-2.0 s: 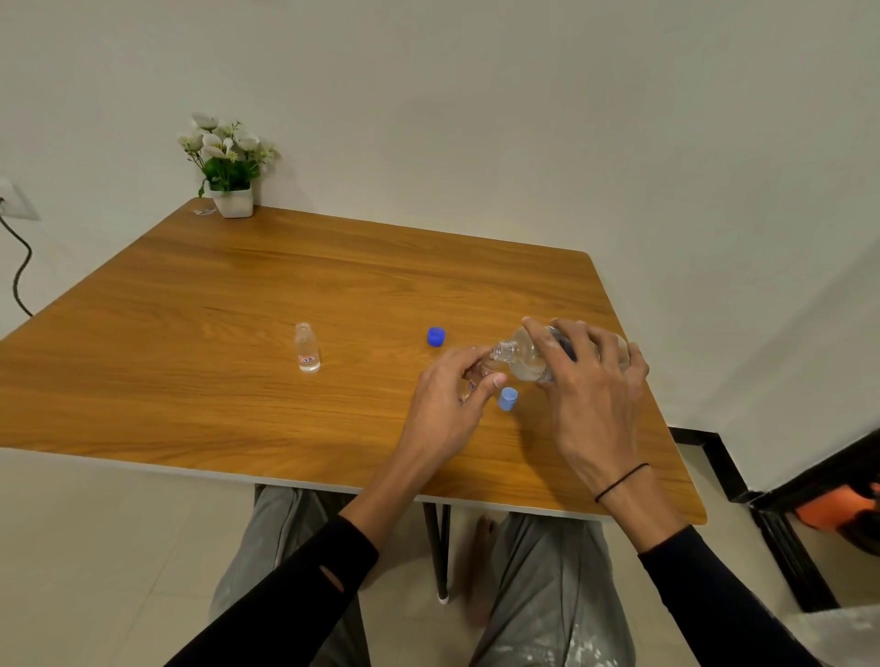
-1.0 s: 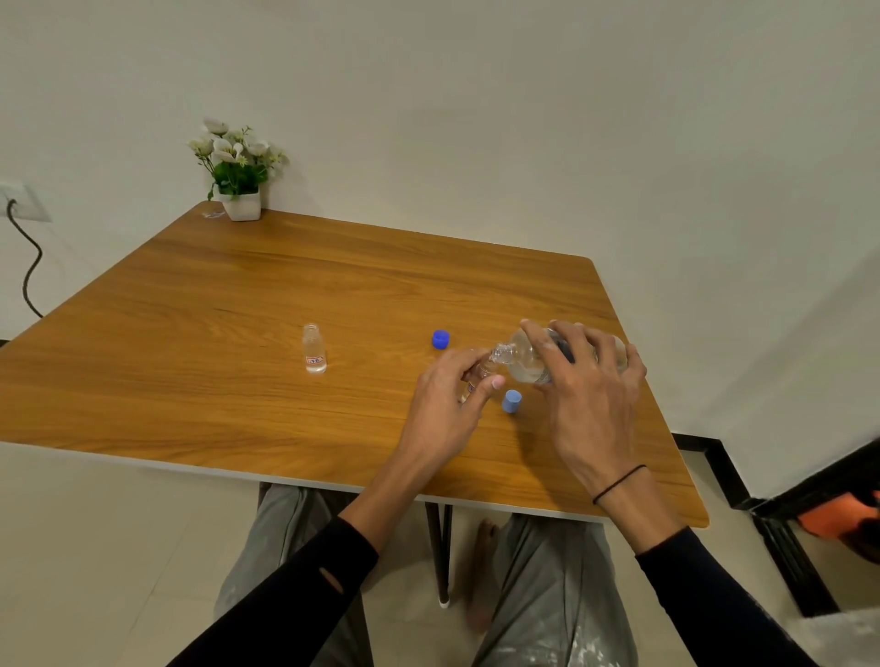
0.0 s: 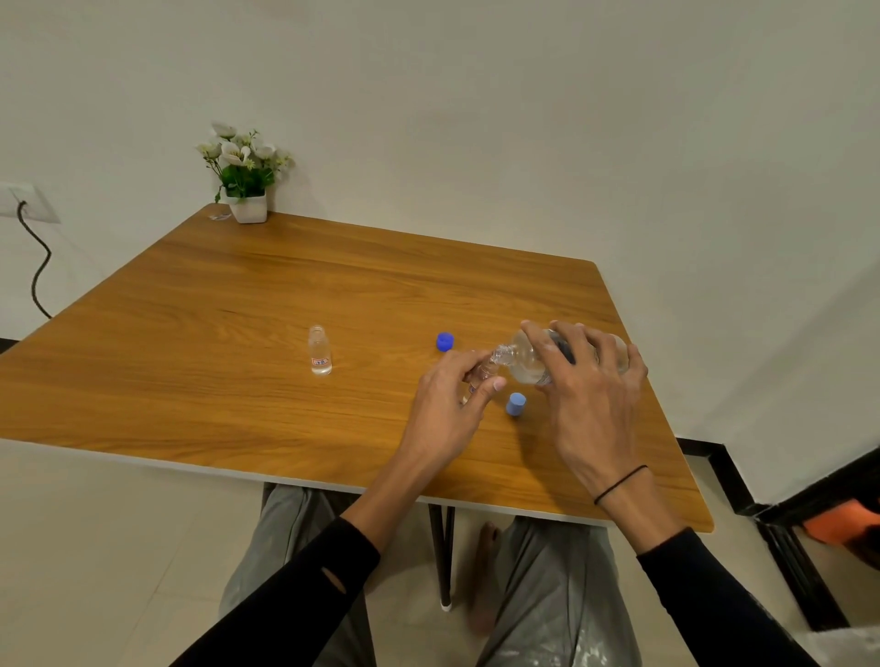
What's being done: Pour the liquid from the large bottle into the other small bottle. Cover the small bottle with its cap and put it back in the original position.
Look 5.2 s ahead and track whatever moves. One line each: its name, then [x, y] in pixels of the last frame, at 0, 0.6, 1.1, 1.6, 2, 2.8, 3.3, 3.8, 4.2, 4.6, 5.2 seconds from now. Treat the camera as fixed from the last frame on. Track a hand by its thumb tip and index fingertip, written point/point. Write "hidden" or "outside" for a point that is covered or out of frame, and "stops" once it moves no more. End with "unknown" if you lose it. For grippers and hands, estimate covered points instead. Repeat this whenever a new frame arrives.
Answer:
large clear bottle with dark blue label: [553, 356] [552, 354] [552, 354] [550, 353] [551, 354] [549, 354] [553, 353] [571, 358] stops
small clear bottle: [477, 378] [477, 376] [476, 377] [477, 376] [478, 376] [477, 375] [481, 363] [479, 375] [476, 384] [469, 389] [475, 397]
light blue cap: [516, 404] [516, 404] [516, 404] [516, 404] [516, 404] [516, 404] [516, 404] [516, 404] [516, 404] [511, 404] [494, 379]
left hand: [498, 376]/[488, 351] [498, 375]/[488, 348] [496, 373]/[487, 349] [497, 373]/[488, 349] [498, 373]/[489, 348] [496, 371]/[488, 346] [498, 361]/[498, 333] [498, 374]/[495, 346] [494, 386]/[488, 361] [487, 395]/[474, 366] [503, 405]/[489, 386]
right hand: [552, 382]/[539, 321] [552, 386]/[537, 321] [552, 386]/[536, 319] [551, 382]/[536, 318] [551, 381]/[536, 319] [546, 382]/[535, 318] [530, 373]/[568, 315] [548, 360]/[600, 324] [546, 387]/[551, 368] [509, 399]/[503, 396] [483, 381]/[505, 385]

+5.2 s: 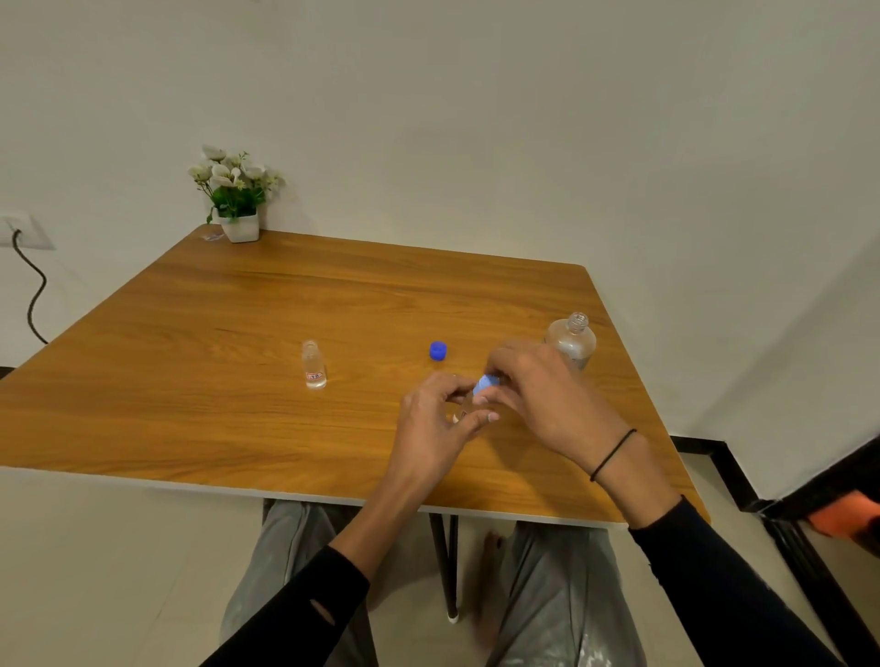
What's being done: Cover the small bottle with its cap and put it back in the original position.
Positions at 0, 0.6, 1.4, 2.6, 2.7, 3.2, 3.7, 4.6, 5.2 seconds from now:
small clear bottle: [469, 404] [466, 404] [450, 375] [452, 371] [452, 371] [452, 371] hidden hidden [452, 338]
small clear bottle: [314, 366] [314, 366] [314, 366] [314, 366] [314, 366] [319, 372] [320, 375] [346, 377] [405, 347]
light blue cap: [485, 385] [477, 388] [454, 352] [453, 350] [453, 350] [453, 350] [453, 350] [459, 329] [463, 316]
light blue cap: [438, 419] [438, 419] [438, 419] [366, 379] [353, 365] [311, 345] [307, 347] [340, 356] [400, 317]
left hand: [496, 411]/[482, 393] [486, 408]/[470, 389] [458, 386]/[443, 348] [320, 372]/[278, 335] [323, 369]/[292, 337] [329, 370]/[314, 354] [330, 370]/[315, 361] [358, 378]/[339, 364] [408, 348]/[402, 330]
right hand: [475, 388]/[496, 391] [472, 398]/[479, 380] [450, 367]/[452, 348] [374, 393]/[374, 370] [360, 377]/[355, 359] [337, 352]/[313, 343] [317, 359]/[320, 349] [381, 331]/[394, 313] [451, 335]/[463, 329]

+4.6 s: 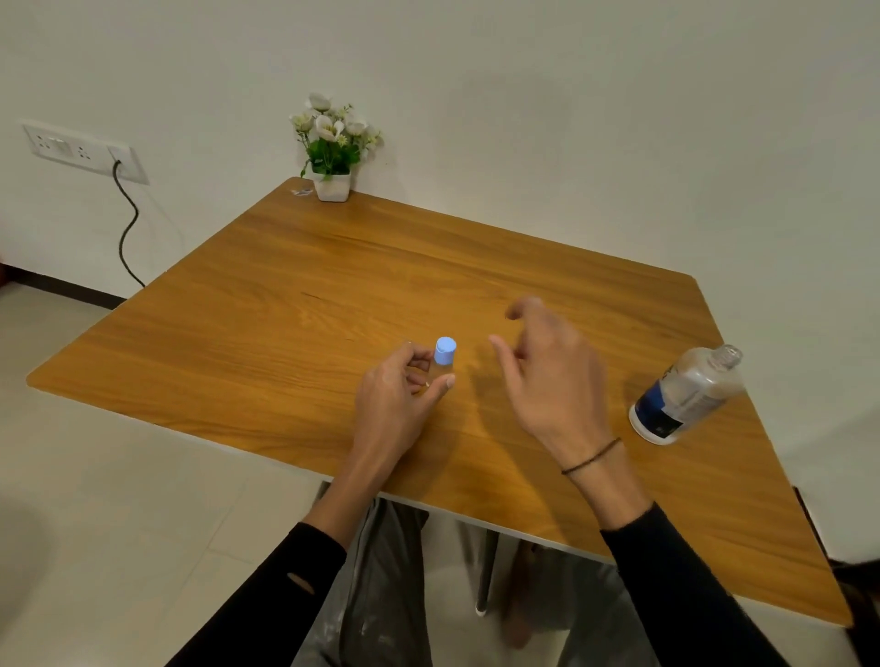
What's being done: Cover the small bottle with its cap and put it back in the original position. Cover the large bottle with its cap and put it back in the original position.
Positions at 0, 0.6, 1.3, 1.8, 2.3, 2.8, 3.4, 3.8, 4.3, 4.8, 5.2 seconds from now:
small clear bottle: hidden [571, 351] [669, 240] [661, 257] stops
small clear bottle: [440, 371] [511, 350] [649, 237] [630, 249] stops
light blue cap: [579, 342] [587, 326] [679, 222] [674, 238] stops
light blue cap: [444, 351] [515, 319] [657, 218] [643, 231] stops
dark blue cap: [535, 354] [535, 354] hidden hidden [539, 351] [631, 314] [751, 346] [747, 349] [751, 341] [753, 347] [755, 348]
left hand: [454, 375]/[433, 355] [516, 352]/[511, 331] [654, 236]/[646, 226] [626, 263]/[603, 241] [555, 370]/[546, 338] [621, 296]/[609, 306] [735, 425]/[701, 358] [721, 420]/[697, 362] [719, 419]/[691, 363] [712, 417]/[695, 367] [712, 418]/[695, 361]
right hand: [497, 332]/[516, 314] [567, 346]/[585, 342] [668, 233]/[678, 230] [658, 265]/[678, 258] [657, 248]/[664, 242] [615, 324]/[618, 300] [750, 353]/[723, 344] [709, 361]/[732, 330] [729, 341]/[750, 347] [695, 350]/[756, 350] [713, 352]/[740, 338]

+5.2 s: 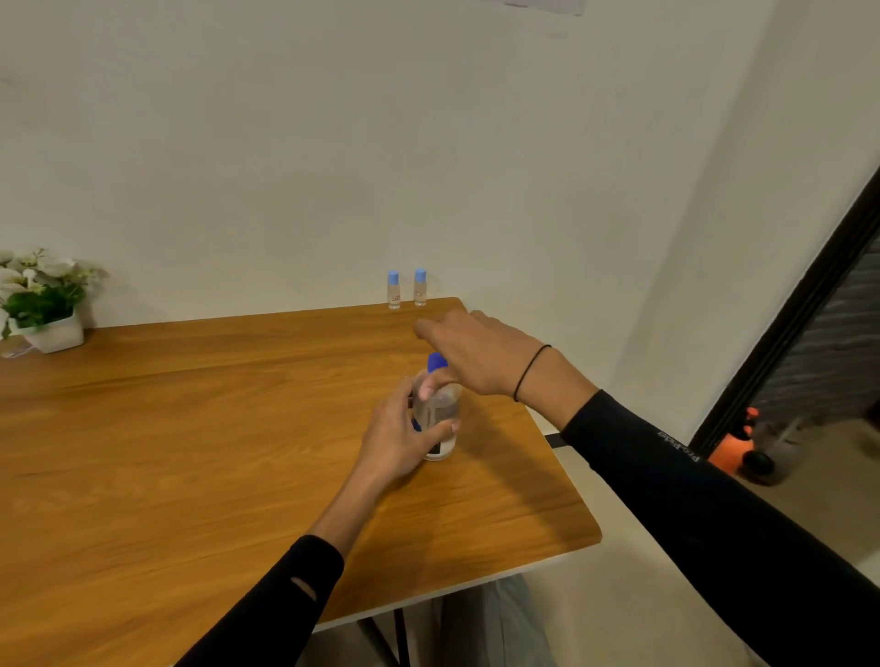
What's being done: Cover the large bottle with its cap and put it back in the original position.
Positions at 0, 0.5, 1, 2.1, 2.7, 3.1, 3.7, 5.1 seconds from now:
large clear bottle with dark blue label: [436, 413] [435, 413] [437, 412] [434, 412] [433, 412] [433, 412] [432, 414] [124, 351]
dark blue cap: [437, 362] [435, 360] [436, 361] [437, 365] [435, 362] [433, 361] [436, 364] [94, 304]
left hand: [458, 422]/[434, 380] [460, 421]/[432, 375] [458, 421]/[433, 377] [461, 419]/[430, 372] [461, 419]/[430, 371] [460, 422]/[432, 372] [458, 421]/[429, 376] [118, 356]/[101, 331]
right hand: [422, 373]/[436, 354] [434, 366]/[448, 363] [418, 372]/[441, 348] [444, 367]/[437, 356] [432, 363]/[439, 351] [436, 359]/[443, 352] [434, 366]/[441, 348] [103, 370]/[134, 337]

